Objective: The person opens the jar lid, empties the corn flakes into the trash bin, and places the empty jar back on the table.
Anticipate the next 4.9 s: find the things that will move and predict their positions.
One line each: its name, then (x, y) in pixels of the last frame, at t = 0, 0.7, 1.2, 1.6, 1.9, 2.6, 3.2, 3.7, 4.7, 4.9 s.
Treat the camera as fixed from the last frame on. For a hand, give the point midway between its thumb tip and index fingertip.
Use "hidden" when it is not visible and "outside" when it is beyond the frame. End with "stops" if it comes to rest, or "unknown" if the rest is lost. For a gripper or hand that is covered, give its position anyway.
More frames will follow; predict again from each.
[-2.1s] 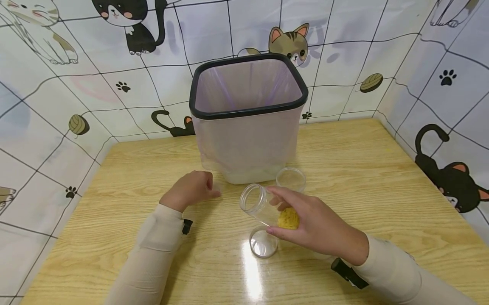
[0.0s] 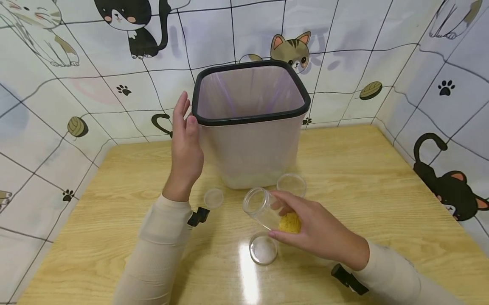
clear plastic jar: (272, 213) (303, 171) (315, 133) (304, 77) (290, 63) (261, 70) (254, 77) (257, 82) stops
yellow corn flakes: (290, 223) (308, 191) (326, 161) (322, 108) (313, 84) (282, 80) (271, 83) stops
left hand: (192, 102) (206, 110) (206, 112) stops
right hand: (271, 215) (299, 173) (308, 131) (299, 85) (288, 70) (264, 74) (254, 80) (256, 82) stops

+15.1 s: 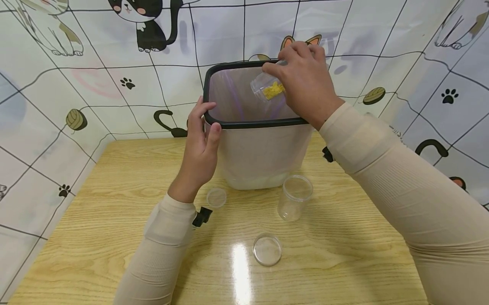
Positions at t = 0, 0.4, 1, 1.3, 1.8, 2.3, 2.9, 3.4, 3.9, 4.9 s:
clear plastic jar: (274, 81) (273, 81) (273, 82) (272, 84) (272, 83) (269, 85) (268, 86) (273, 80) (283, 77) (303, 67)
yellow corn flakes: (273, 91) (273, 90) (261, 104) hidden hidden hidden hidden hidden hidden hidden
right hand: (281, 73) (280, 73) (278, 76) (278, 76) (277, 77) (273, 82) (270, 85) (276, 77) (298, 76) (307, 72)

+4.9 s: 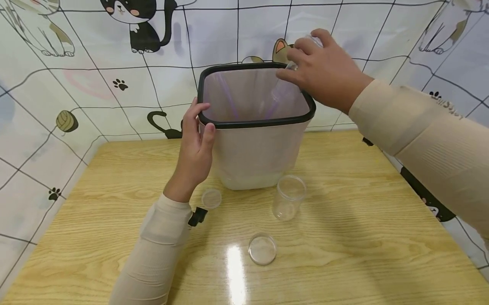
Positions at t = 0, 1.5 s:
clear plastic jar: (295, 69) (329, 152)
right hand: (299, 75) (325, 151)

